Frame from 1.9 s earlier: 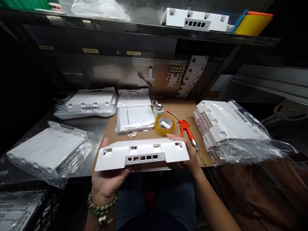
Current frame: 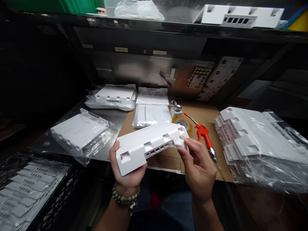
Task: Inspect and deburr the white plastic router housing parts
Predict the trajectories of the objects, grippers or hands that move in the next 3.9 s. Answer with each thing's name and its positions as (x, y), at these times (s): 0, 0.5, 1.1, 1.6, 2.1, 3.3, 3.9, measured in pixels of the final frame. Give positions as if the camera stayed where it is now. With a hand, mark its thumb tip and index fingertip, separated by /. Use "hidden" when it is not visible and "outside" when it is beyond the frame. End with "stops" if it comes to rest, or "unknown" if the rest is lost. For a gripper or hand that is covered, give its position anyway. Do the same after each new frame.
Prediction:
white plastic router housing: (150, 144) (147, 142) (146, 139) (148, 148) (156, 151) (171, 150) (161, 139)
small white sponge block: (181, 142) (133, 167) (185, 167) (194, 145) (197, 144) (208, 147) (184, 146)
left hand: (118, 141)/(124, 138) (124, 144)/(136, 141) (105, 142)/(127, 131) (98, 153)/(119, 136) (132, 138)/(134, 137) (150, 153)/(153, 152) (157, 154)/(164, 146)
right hand: (179, 149)/(182, 139) (140, 172)/(135, 164) (181, 169)/(181, 162) (193, 144)/(186, 141) (200, 145)/(192, 142) (214, 143)/(204, 146) (186, 150)/(188, 143)

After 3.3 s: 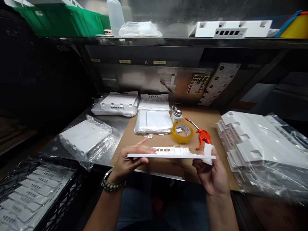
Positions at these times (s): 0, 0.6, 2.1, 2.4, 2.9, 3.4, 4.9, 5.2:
white plastic router housing: (171, 155) (161, 144) (167, 147) (154, 143) (144, 138) (145, 140) (137, 147) (137, 157)
small white sponge block: (208, 153) (183, 150) (210, 153) (194, 123) (178, 112) (139, 165) (181, 154) (192, 135)
left hand: (149, 158)/(153, 156) (157, 159)/(163, 151) (144, 134)/(157, 128) (135, 135)/(146, 130) (122, 133)/(135, 126) (131, 132)/(143, 125) (105, 140)/(116, 129) (105, 147)/(113, 138)
right hand: (213, 148)/(205, 151) (185, 155)/(186, 148) (214, 149)/(208, 146) (189, 121)/(191, 119) (173, 109)/(179, 113) (137, 168)/(134, 161) (185, 154)/(182, 149) (196, 137)/(194, 133)

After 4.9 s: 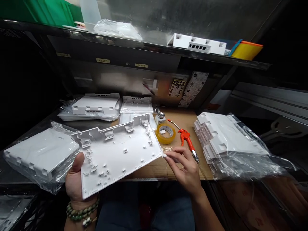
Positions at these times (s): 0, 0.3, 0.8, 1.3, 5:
white plastic router housing: (120, 155) (121, 165) (129, 168) (133, 171) (136, 181)
small white sponge block: (166, 155) (174, 136) (171, 132) (131, 145) (168, 134)
left hand: (79, 151)/(93, 137) (79, 159)/(90, 147) (96, 168)/(102, 163) (134, 164)/(124, 140) unknown
right hand: (170, 155)/(166, 151) (178, 138)/(176, 135) (173, 134)/(172, 130) (138, 148)/(130, 142) (180, 159)/(165, 160)

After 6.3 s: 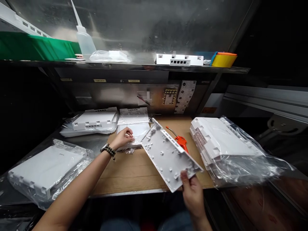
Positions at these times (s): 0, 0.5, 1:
white plastic router housing: (168, 156) (152, 152) (157, 151)
left hand: (135, 136)/(133, 135) (132, 131)/(131, 130) (135, 132)/(145, 123)
right hand: (181, 170)/(177, 167) (157, 168)/(155, 165) (160, 173)/(160, 167)

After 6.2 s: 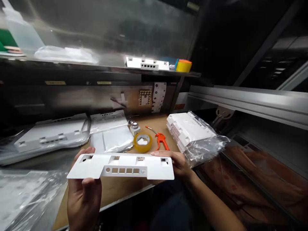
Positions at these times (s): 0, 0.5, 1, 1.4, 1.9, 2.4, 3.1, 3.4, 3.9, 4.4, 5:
white plastic router housing: (123, 167) (106, 184) (125, 180) (133, 184) (127, 172) (124, 177) (120, 184) (125, 182) (128, 174) (102, 176) (101, 171)
small white sponge block: (142, 141) (142, 141) (142, 141) (142, 141) (142, 141) (142, 141) (142, 141) (142, 141) (142, 141) (140, 141) (112, 180)
right hand: (163, 163)/(156, 154) (150, 169)/(146, 160) (157, 171)/(155, 161) (165, 175)/(161, 168) (167, 171)/(161, 163) (166, 182)/(160, 174) (161, 173)/(157, 162) (159, 168)/(156, 161) (162, 172)/(157, 170) (140, 143)/(139, 141) (116, 179)/(111, 173)

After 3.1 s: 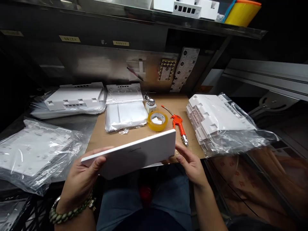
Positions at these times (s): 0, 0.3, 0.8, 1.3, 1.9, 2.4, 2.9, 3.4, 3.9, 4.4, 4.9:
white plastic router housing: (132, 156) (138, 156) (140, 149) (116, 144) (114, 140) (119, 140) (120, 138) (116, 139) (113, 144) (113, 149) (122, 163)
small white sponge block: (157, 120) (157, 120) (157, 120) (154, 119) (125, 152) (104, 177) (98, 178) (169, 134) (162, 143) (165, 131) (164, 125)
left hand: (107, 153)/(110, 148) (115, 166)/(119, 159) (73, 148)/(101, 138) (82, 146)/(100, 134) (89, 136)/(104, 125) (93, 135)/(114, 122) (95, 134)/(115, 124) (71, 140)/(94, 128) (63, 147)/(84, 129) (66, 151)/(83, 134) (83, 157)/(96, 144)
right hand: (176, 155)/(172, 144) (174, 150)/(173, 143) (178, 156)/(174, 152) (155, 121)/(154, 119) (129, 152)/(124, 145) (109, 178)/(102, 175) (107, 177)/(103, 174) (168, 138)/(169, 130) (166, 145)/(163, 140) (168, 133)/(165, 129) (166, 125)/(164, 121)

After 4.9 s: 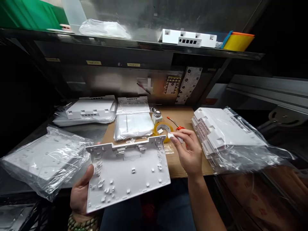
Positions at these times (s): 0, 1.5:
white plastic router housing: (128, 173) (147, 163)
small white sponge block: (171, 136) (173, 124)
left hand: (94, 163)/(107, 152) (111, 151)/(128, 139)
right hand: (172, 136)/(170, 133) (171, 121)/(175, 116)

